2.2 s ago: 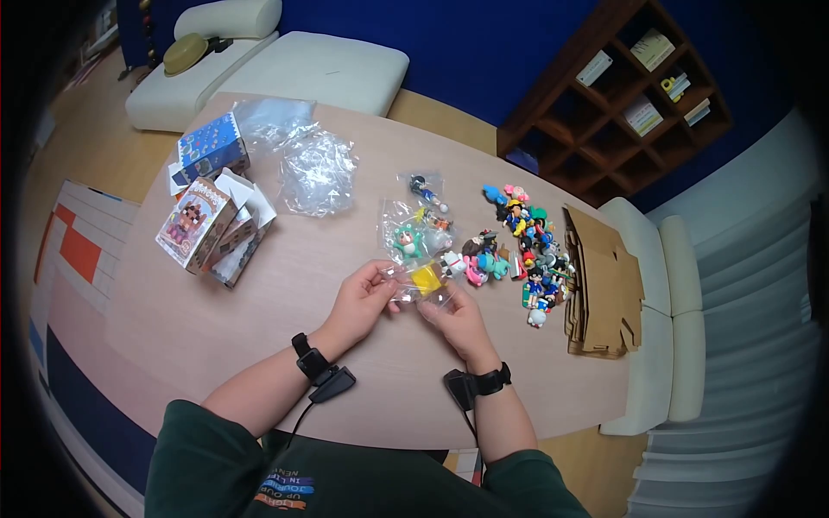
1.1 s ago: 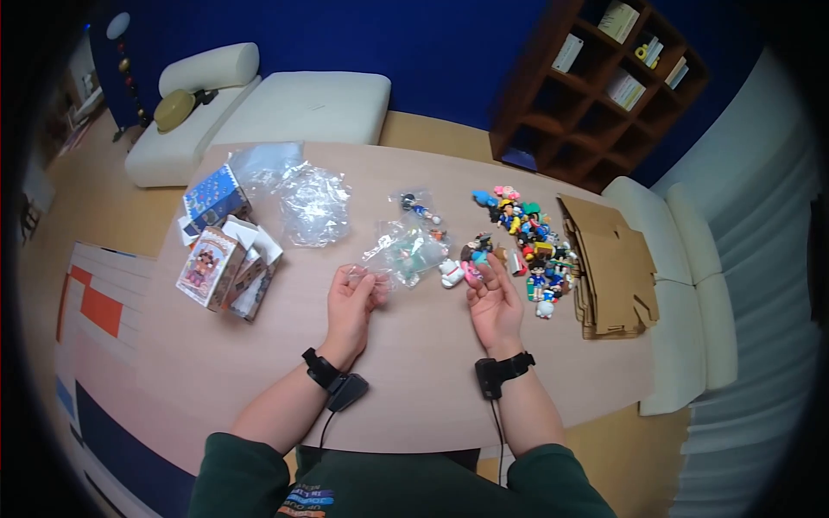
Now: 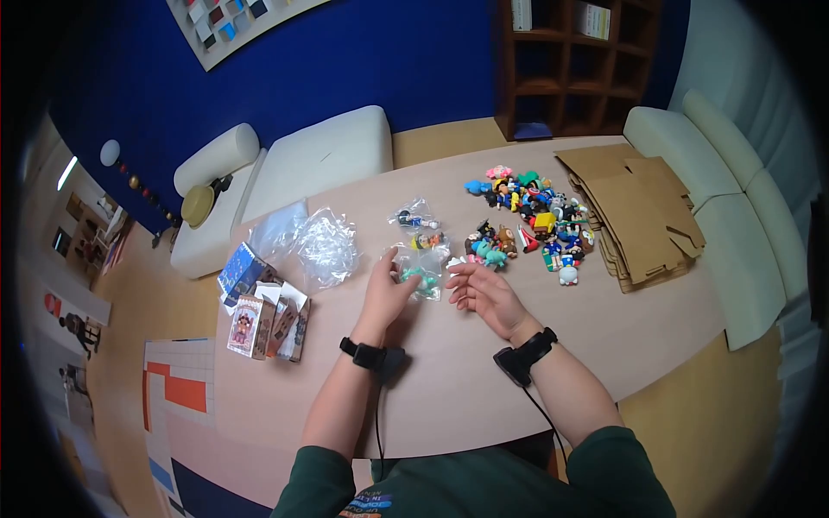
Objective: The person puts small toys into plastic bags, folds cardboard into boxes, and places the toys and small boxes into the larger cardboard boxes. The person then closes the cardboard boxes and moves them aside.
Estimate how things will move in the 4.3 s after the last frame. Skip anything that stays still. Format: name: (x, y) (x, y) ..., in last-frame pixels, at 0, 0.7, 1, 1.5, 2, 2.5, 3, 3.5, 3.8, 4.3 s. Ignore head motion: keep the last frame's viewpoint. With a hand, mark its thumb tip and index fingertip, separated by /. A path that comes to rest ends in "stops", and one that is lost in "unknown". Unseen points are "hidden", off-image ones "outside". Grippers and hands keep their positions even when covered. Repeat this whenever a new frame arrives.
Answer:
green dinosaur toy: (418, 278) (407, 306) (406, 308) (423, 298) (417, 291) (414, 288) (409, 292) (418, 300) (425, 297) (429, 302)
clear plastic bag: (422, 273) (422, 298) (424, 302) (428, 296) (435, 298) (434, 298) (431, 297) (435, 297) stops
left hand: (415, 276)/(396, 250) (395, 287)/(404, 289) (392, 286)/(401, 287) (407, 297)/(392, 278) (426, 306)/(422, 303) (424, 306)/(424, 303) (435, 314)/(435, 307) (405, 295)/(409, 286) (413, 296)/(425, 292) (412, 298)/(423, 299)
right hand: (473, 277)/(452, 269) (462, 278)/(449, 279) (457, 280)/(448, 282) (445, 301)/(451, 306) (451, 289)/(455, 289) (454, 298)/(443, 294) (448, 315)/(440, 308) (449, 308)/(433, 296) (450, 299)/(440, 291) (450, 298)/(442, 294)

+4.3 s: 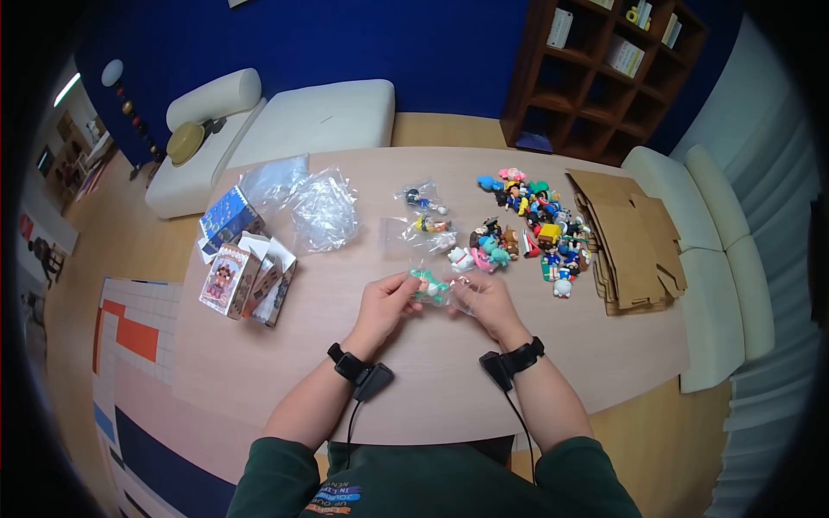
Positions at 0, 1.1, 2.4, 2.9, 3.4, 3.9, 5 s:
green dinosaur toy: (431, 287) (526, 237) (544, 274) stops
yellow-haired figurine: (430, 225) (430, 225) (430, 225) (414, 306) (432, 320) (435, 312) (427, 271)
clear plastic bag: (442, 287) (406, 249) (348, 216) hidden hidden hidden hidden
clear plastic bag: (414, 231) (414, 231) (414, 231) (414, 296) (430, 304) (433, 297) (434, 277)
left hand: (415, 280)/(424, 283) (374, 258)/(388, 258) (394, 255)/(396, 241) (431, 257)/(425, 246) (444, 282)/(427, 263) (438, 287)/(425, 295) (418, 276)/(420, 278)
right hand: (454, 287)/(445, 282) (523, 254)/(517, 246) (515, 255)/(505, 251) (471, 280)/(456, 277) (447, 290)/(444, 286) (458, 286)/(453, 286) (453, 284)/(446, 276)

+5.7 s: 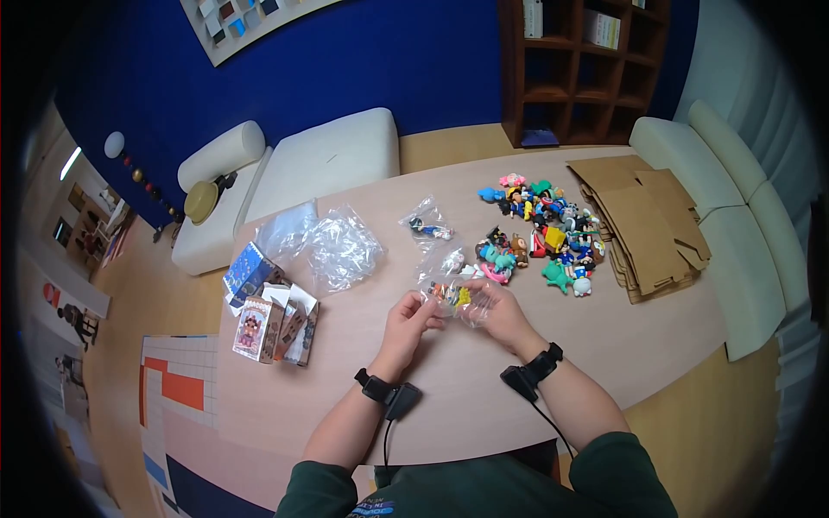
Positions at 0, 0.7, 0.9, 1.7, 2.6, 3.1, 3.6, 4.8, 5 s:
yellow-haired figurine: (453, 295) (493, 240) stops
white cat toy with pink bow: (452, 262) (452, 262) (452, 262) (452, 262) (427, 272) (436, 293) (446, 313) (437, 323) (436, 324)
clear plastic bag: (455, 298) (417, 273) (418, 270) (348, 247) hidden hidden hidden hidden hidden
clear plastic bag: (442, 262) (442, 262) (442, 262) (442, 262) (423, 272) (446, 310) (451, 310) (465, 328) (451, 319)
left hand: (428, 301)/(434, 303) (381, 286)/(388, 292) (384, 286)/(388, 291) (339, 274)/(331, 259) (412, 276)/(417, 268) (453, 315)/(458, 281) (449, 305)/(433, 272) (460, 308)/(452, 312) (446, 301)/(439, 296)
right hand: (461, 313)/(457, 286) (500, 271)/(493, 255) (486, 284)/(474, 269) (480, 287)/(470, 280) (481, 289)/(469, 281) (463, 302)/(454, 294) (468, 297)/(459, 292) (471, 301)/(472, 301) (477, 307)/(466, 307)

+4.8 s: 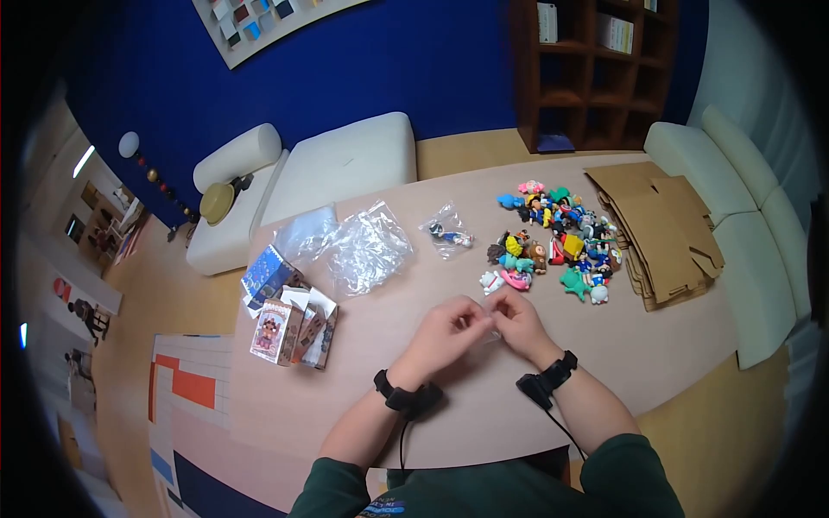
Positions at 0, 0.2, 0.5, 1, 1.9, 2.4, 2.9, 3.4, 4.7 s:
white cat toy with pink bow: (457, 329) (455, 330) (464, 338) (485, 311) (465, 305) (465, 308) (483, 290) (556, 251) hidden
clear plastic bag: (484, 334) (471, 325) (471, 326) (495, 302) (477, 308) (473, 312) (478, 294) (459, 275) (371, 251)
left hand: (481, 315)/(473, 318) (467, 308)/(460, 302) (460, 313)/(458, 305) (477, 313)/(485, 309) (451, 293)/(453, 295) (446, 295)/(445, 298) (445, 290)/(447, 291) (425, 280)/(430, 283) (378, 262)/(370, 263)
right hand: (490, 308)/(492, 308) (496, 314)/(486, 314) (496, 313)/(475, 305) (509, 297)/(505, 286) (483, 313)/(479, 303) (474, 322)/(472, 310) (492, 301)/(492, 297) (558, 260)/(558, 259) (516, 281)/(518, 282)

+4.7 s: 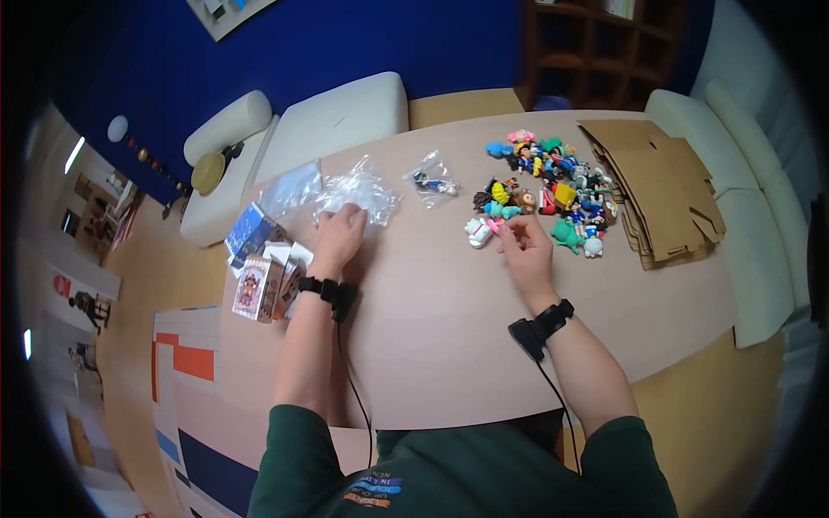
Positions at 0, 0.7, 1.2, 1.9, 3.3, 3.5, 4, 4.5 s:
dark-haired figurine in blue: (434, 184) (430, 188) (430, 267) (435, 273) (430, 258) (434, 265) (430, 264) (442, 273)
clear plastic bag: (431, 179) (436, 186) (428, 261) (448, 269) (445, 258) (448, 263) (449, 263) (458, 269)
left hand: (359, 212)/(352, 215) (457, 214)/(445, 205) (407, 267)/(421, 239) (411, 260)/(425, 242) (405, 250)/(403, 216) (437, 277)/(439, 254) (430, 265)/(430, 251) (436, 284)/(436, 260)
right hand: (502, 228)/(505, 229) (498, 233)/(499, 233) (470, 259)/(466, 237) (475, 266)/(473, 262) (453, 261)/(463, 267) (450, 267)/(460, 273) (459, 268)/(455, 266) (456, 276)/(448, 266)

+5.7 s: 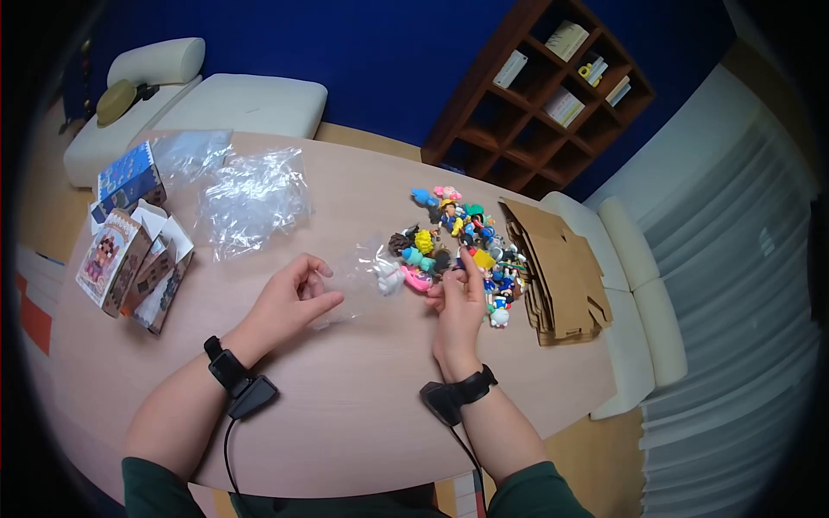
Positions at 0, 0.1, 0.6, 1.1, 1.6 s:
clear plastic bag: (354, 278) (354, 274) (373, 295) (369, 301) (344, 302)
left hand: (338, 300)/(327, 280) (336, 296)/(328, 278) (345, 317)/(352, 280) (341, 310)/(329, 308) (341, 287)/(339, 289)
right hand: (450, 273)/(459, 254) (450, 275)/(456, 256) (379, 307)/(373, 296) (396, 296)/(390, 281) (361, 332)/(356, 296)

